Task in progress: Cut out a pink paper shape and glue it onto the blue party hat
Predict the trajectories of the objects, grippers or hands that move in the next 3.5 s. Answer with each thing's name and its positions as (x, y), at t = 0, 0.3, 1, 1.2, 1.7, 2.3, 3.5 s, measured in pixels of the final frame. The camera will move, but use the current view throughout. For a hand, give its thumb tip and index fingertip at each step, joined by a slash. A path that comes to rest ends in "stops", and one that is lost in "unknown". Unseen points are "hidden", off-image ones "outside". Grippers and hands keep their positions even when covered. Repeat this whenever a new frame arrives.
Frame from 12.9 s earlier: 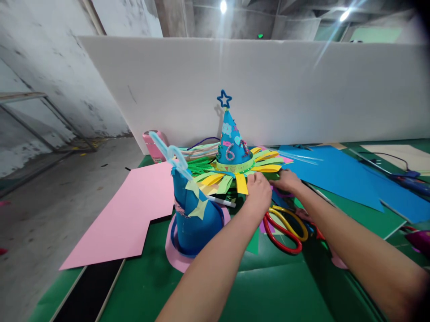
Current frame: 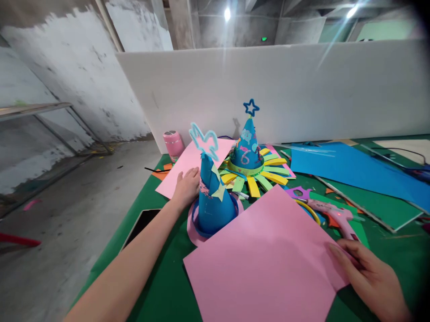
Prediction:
blue party hat with pink brim: (214, 201) (214, 201) (213, 207) (204, 207) (200, 184) (204, 177) (199, 195)
pink paper sheet with cut corner: (193, 166) (193, 167) (205, 163) stops
rectangular pink paper sheet: (265, 264) (264, 273) (261, 281) (260, 280) (260, 278) (259, 275) (248, 266)
left hand: (201, 183)/(205, 174) (192, 190)/(191, 175) (220, 206)/(210, 189) (213, 212)/(203, 197) (206, 177)/(195, 167) (211, 170)/(201, 159) (209, 188)/(190, 184)
right hand: (329, 252)/(331, 248) (328, 251)/(325, 242) (329, 263)/(326, 255) (328, 263)/(324, 255) (326, 263)/(323, 255) (325, 263)/(322, 254) (313, 250)/(311, 238)

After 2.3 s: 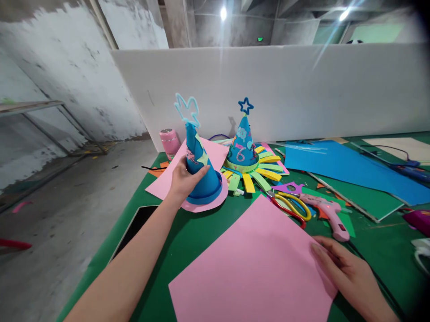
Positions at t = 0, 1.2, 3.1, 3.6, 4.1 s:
blue party hat with pink brim: (201, 174) (195, 191) stops
pink paper sheet with cut corner: (185, 165) (185, 165) hidden (187, 137) (199, 130)
rectangular pink paper sheet: (254, 267) (243, 258) (238, 247) (239, 246) (238, 242)
left hand: (207, 166)/(197, 156) (205, 183)/(187, 180) unknown
right hand: (315, 252)/(312, 244) (304, 240)/(302, 230) (295, 236)/(298, 227) stops

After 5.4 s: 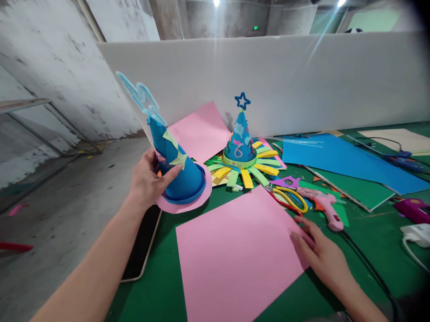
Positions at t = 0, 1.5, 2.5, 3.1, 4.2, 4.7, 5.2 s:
blue party hat with pink brim: (177, 173) (180, 181) (180, 181) (180, 181) (188, 177) stops
rectangular pink paper sheet: (239, 253) (247, 240) (244, 235) (244, 243) (244, 243) (244, 243) (234, 259)
left hand: (182, 167)/(172, 156) (238, 259)/(246, 249) (241, 256)/(245, 249) (186, 207)/(158, 188) (193, 192)/(172, 177) (217, 261)/(211, 224) outside/(230, 272)
right hand: (296, 234)/(296, 220) (238, 151)/(256, 130) unknown

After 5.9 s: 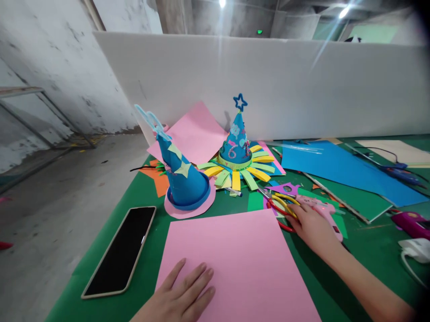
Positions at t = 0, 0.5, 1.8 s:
pink hot glue gun: (323, 210) (326, 210) (338, 203)
left hand: outside/(222, 293) (205, 310)/(223, 293) outside/(240, 307)
right hand: (290, 212)/(287, 206) (329, 221)/(336, 213) outside/(281, 301)

